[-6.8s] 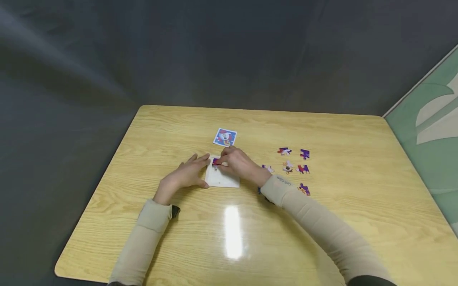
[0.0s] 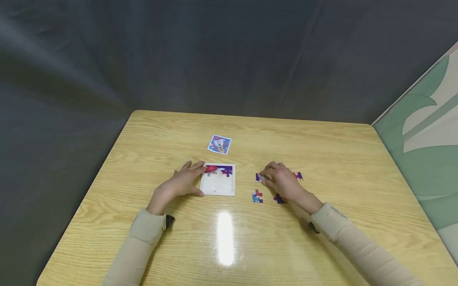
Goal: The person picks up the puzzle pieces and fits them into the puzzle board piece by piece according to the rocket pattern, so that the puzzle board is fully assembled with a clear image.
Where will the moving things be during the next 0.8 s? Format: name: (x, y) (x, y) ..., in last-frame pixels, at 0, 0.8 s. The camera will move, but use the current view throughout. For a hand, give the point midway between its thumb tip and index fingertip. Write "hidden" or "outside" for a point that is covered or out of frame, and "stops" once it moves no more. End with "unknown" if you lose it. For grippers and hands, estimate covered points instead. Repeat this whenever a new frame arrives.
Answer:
white puzzle piece with purple edge: (260, 177) (236, 177)
right hand: (266, 179) (242, 180)

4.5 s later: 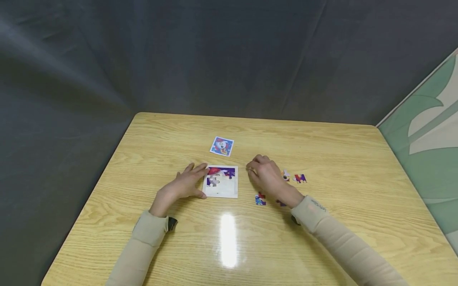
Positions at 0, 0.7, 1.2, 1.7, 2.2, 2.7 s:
right hand: (253, 170) (258, 169) (257, 170) (256, 172) (255, 174) (246, 181)

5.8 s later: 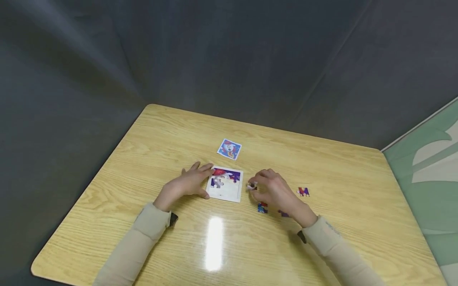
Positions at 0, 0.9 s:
white puzzle piece with rocket window: (252, 186) (231, 184)
right hand: (256, 189) (232, 185)

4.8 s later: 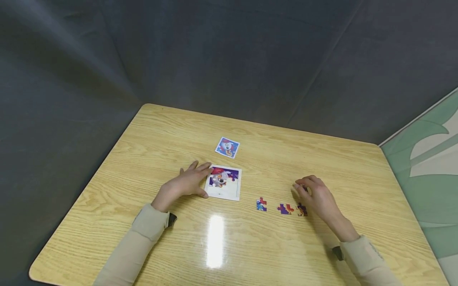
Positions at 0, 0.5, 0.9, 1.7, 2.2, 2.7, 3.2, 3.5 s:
right hand: (302, 186) (299, 187) (299, 187) (300, 187) (300, 189) (299, 194) (310, 193) (311, 193)

